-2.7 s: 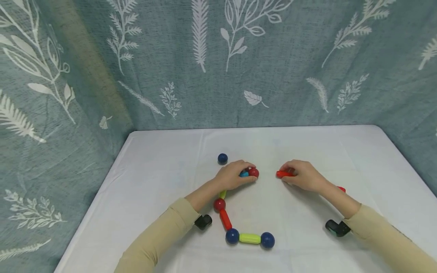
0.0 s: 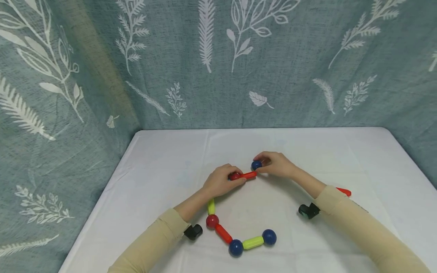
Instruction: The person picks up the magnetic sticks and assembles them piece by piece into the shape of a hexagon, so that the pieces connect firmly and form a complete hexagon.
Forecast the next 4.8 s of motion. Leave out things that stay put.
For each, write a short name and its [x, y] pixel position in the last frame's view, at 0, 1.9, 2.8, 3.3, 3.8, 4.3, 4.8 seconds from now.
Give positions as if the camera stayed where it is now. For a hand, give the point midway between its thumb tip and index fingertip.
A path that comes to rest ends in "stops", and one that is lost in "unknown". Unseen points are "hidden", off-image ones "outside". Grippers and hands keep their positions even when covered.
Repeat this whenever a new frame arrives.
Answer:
multicolored chain of magnetic sticks and balls: [212, 221] [213, 220] [214, 221] [217, 215] [225, 168] [228, 172] [236, 163]
red magnetic stick: [248, 176] [251, 174] [252, 176] [255, 174] [277, 166] [272, 172] [269, 169]
dark blue magnetic ball: [256, 165] [261, 172] [261, 173] [268, 171] [289, 172] [281, 179] [284, 179]
red magnetic stick: [343, 192] [334, 186] [270, 179] [277, 184] [288, 186] [275, 193] [275, 193]
left hand: [235, 177] [248, 171] [251, 177] [258, 234] [240, 209] [256, 203] [235, 155]
right hand: [245, 164] [315, 187] [255, 173] [256, 171] [277, 181] [265, 191] [255, 165]

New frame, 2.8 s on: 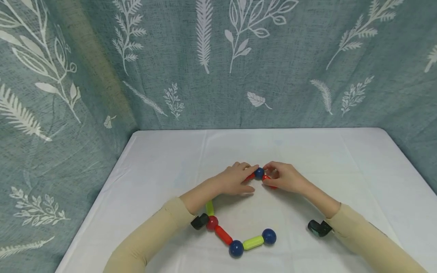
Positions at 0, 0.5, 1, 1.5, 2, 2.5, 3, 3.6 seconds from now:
multicolored chain of magnetic sticks and balls: [212, 223] [216, 217] [223, 169] [227, 173] [234, 164] [240, 164] [235, 174] hidden
red magnetic stick: [251, 177] [254, 175] [275, 167] [270, 172] [268, 170] [272, 167] [276, 164] hidden
dark blue magnetic ball: [259, 174] [267, 172] [288, 173] [280, 180] [282, 180] [284, 179] [285, 177] hidden
red magnetic stick: [269, 180] [276, 185] [286, 187] [274, 194] [273, 194] [279, 189] [279, 189] hidden
left hand: [249, 178] [257, 236] [238, 210] [254, 204] [234, 156] [235, 155] [236, 178] unknown
right hand: [253, 174] [254, 172] [275, 181] [264, 192] [253, 166] [258, 158] [262, 175] unknown

